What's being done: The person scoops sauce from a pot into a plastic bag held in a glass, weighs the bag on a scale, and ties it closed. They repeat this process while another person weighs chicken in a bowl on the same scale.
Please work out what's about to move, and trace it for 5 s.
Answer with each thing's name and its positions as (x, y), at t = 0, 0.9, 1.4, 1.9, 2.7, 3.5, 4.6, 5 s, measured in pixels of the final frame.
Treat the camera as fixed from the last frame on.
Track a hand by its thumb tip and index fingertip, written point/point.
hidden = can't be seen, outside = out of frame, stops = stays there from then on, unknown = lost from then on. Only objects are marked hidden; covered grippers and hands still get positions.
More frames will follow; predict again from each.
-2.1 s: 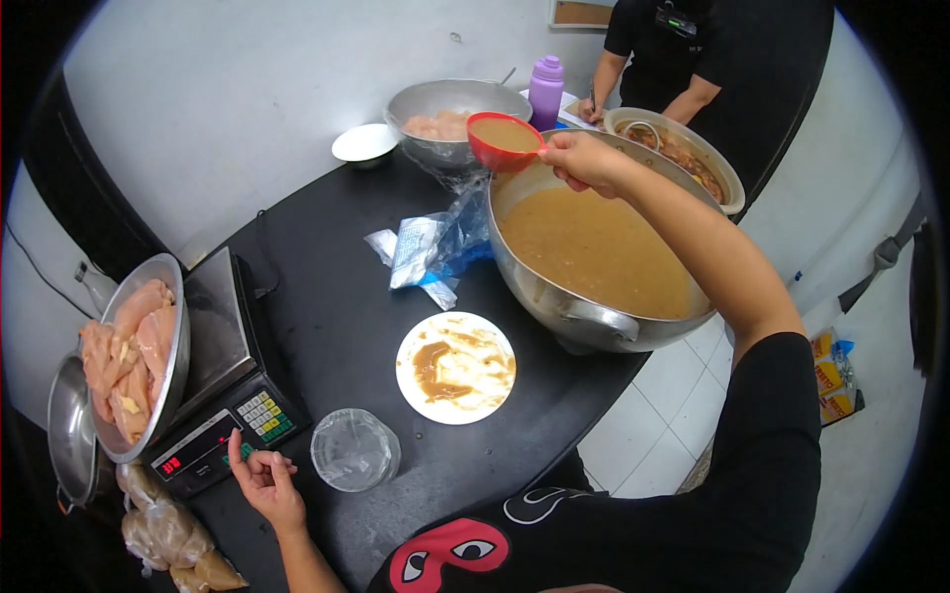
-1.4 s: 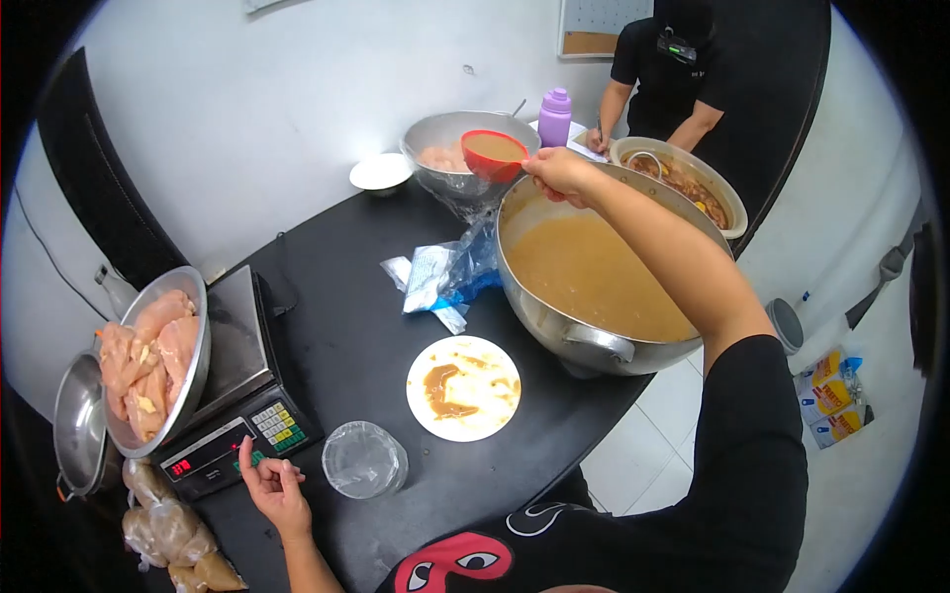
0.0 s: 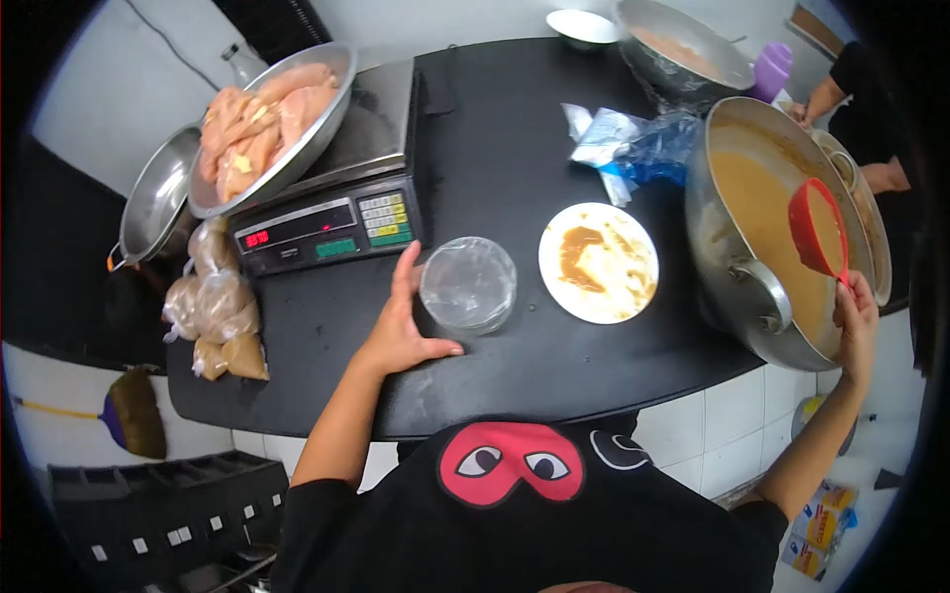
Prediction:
red measuring cup: (818, 228) (815, 228) (814, 230) (817, 228) (819, 228) (820, 230) (853, 183) (843, 77)
clear drinking glass: (468, 286) (468, 286) (468, 286) (468, 286) (468, 286) (456, 293) (748, 162) (753, 161)
clear plastic bag: (468, 283) (468, 283) (476, 291) (477, 288) (477, 288) (461, 288) (745, 149) (751, 149)
left hand: (463, 352)/(412, 241) (483, 327)/(477, 300) (458, 307)/(475, 298) (455, 304)/(471, 299) (385, 312)/(400, 218) (483, 348)/(414, 242) (719, 231)/(685, 58) (731, 229)/(688, 59)
right hand: (840, 284)/(835, 279) (839, 282)/(833, 281) (840, 280)/(834, 280) (841, 282)/(836, 279) (841, 284)/(837, 281) (843, 283)/(837, 279) (885, 222)/(882, 236) unknown

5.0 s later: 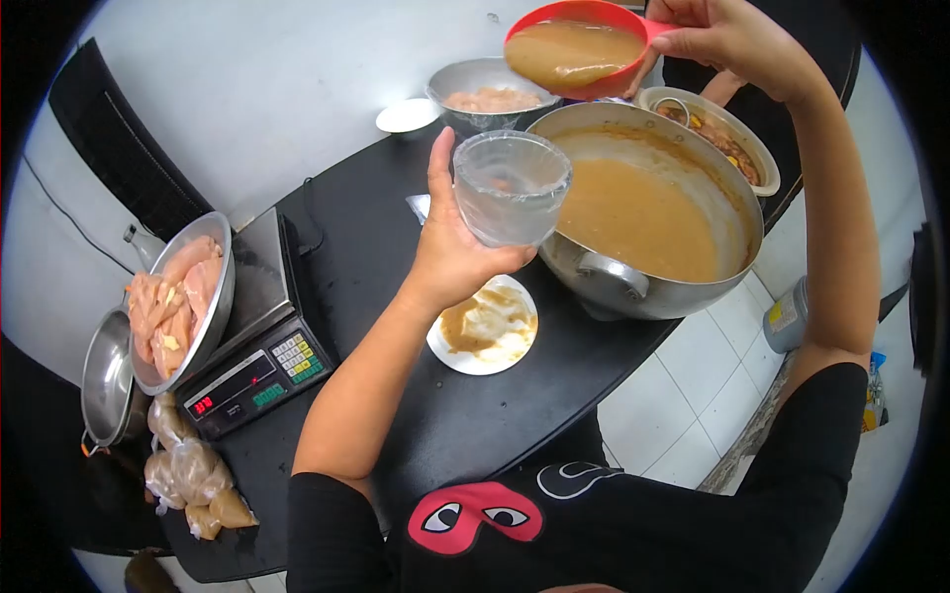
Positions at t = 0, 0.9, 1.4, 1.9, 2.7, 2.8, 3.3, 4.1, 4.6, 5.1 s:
red measuring cup: (576, 49) (492, 77) (438, 133) (362, 251) (350, 357) (358, 358) (371, 346) (375, 376) stops
clear drinking glass: (511, 190) (497, 221) (451, 261) (404, 342) (399, 396) stops
clear plastic bag: (511, 179) (497, 210) (451, 253) (403, 339) (398, 393) stops
left hand: (535, 248)/(446, 133) (518, 279)/(427, 158) (477, 314)/(386, 200) (428, 390)/(357, 283) (370, 449)/(337, 354) (356, 431)/(321, 355) (314, 394)/(308, 377) stops
right hand: (661, 47)/(665, 47) (610, 62)/(610, 50) (542, 121)/(532, 97) (469, 241)/(445, 235) (432, 363)/(429, 357) (437, 360)/(432, 355) (456, 357)/(456, 352) (454, 383)/(431, 382) (467, 380)/(436, 375) (459, 388)/(439, 381)

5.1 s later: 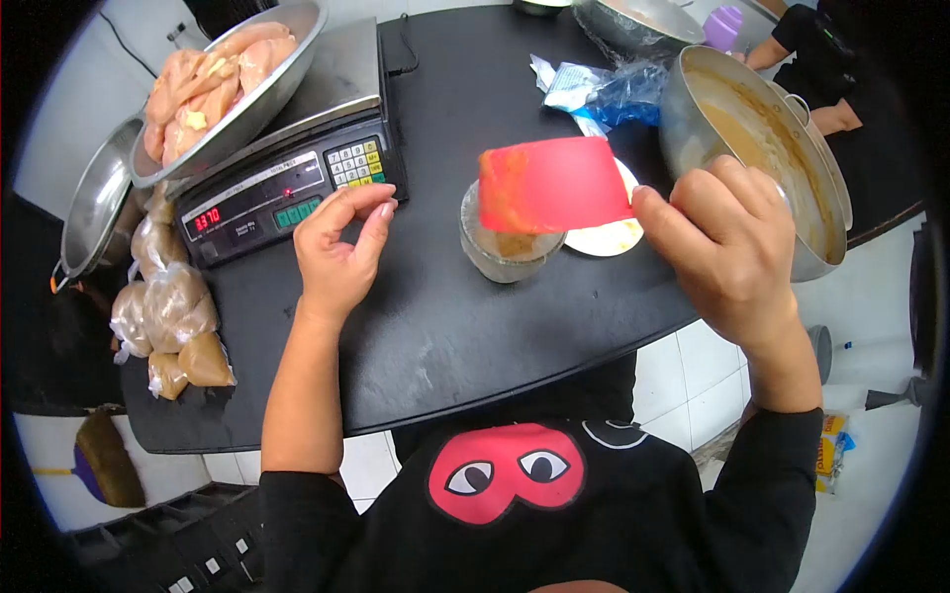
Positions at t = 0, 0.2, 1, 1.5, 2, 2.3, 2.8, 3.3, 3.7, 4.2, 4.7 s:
red measuring cup: (552, 185) (548, 183) (542, 181) (550, 167) (545, 183) (559, 161) (598, 152) (602, 183) stops
clear plastic bag: (511, 242) (511, 242) (511, 242) (511, 242) (511, 242) (511, 242) (511, 242) (509, 222) (486, 229) (460, 222) (454, 237)
left hand: (385, 208)/(387, 191) (386, 206)/(388, 191) (388, 208)/(389, 193) (393, 209)/(393, 193) (395, 211)/(398, 195) (404, 218)/(406, 202) (463, 267)/(460, 244) (475, 256)/(473, 258) (437, 241)/(439, 241) (402, 212)/(401, 221) (427, 199)/(419, 206)
right hand: (667, 227)/(660, 205) (672, 231)/(651, 198) (665, 221)/(659, 198) (668, 206)/(661, 189) (662, 214)/(657, 200) (668, 203)/(677, 187) (666, 194)/(673, 180) (661, 207)/(661, 191) (561, 268)/(545, 236) (512, 204)/(488, 191) (459, 190)/(453, 199)

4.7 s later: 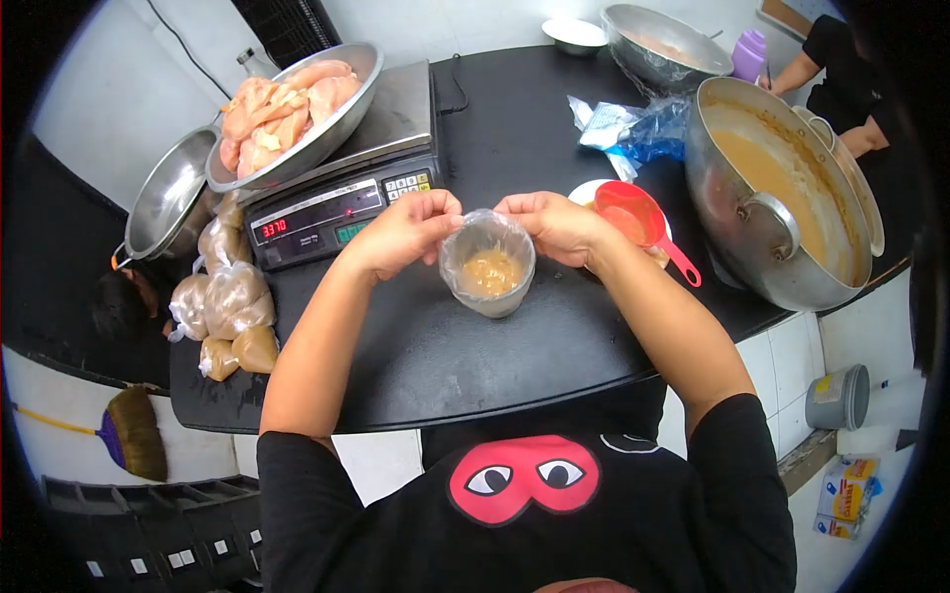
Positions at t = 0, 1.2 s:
clear plastic bag: (487, 258) (465, 278)
left hand: (466, 225)/(458, 230) (439, 337)/(433, 270)
right hand: (494, 219)/(489, 226) (525, 301)/(502, 262)

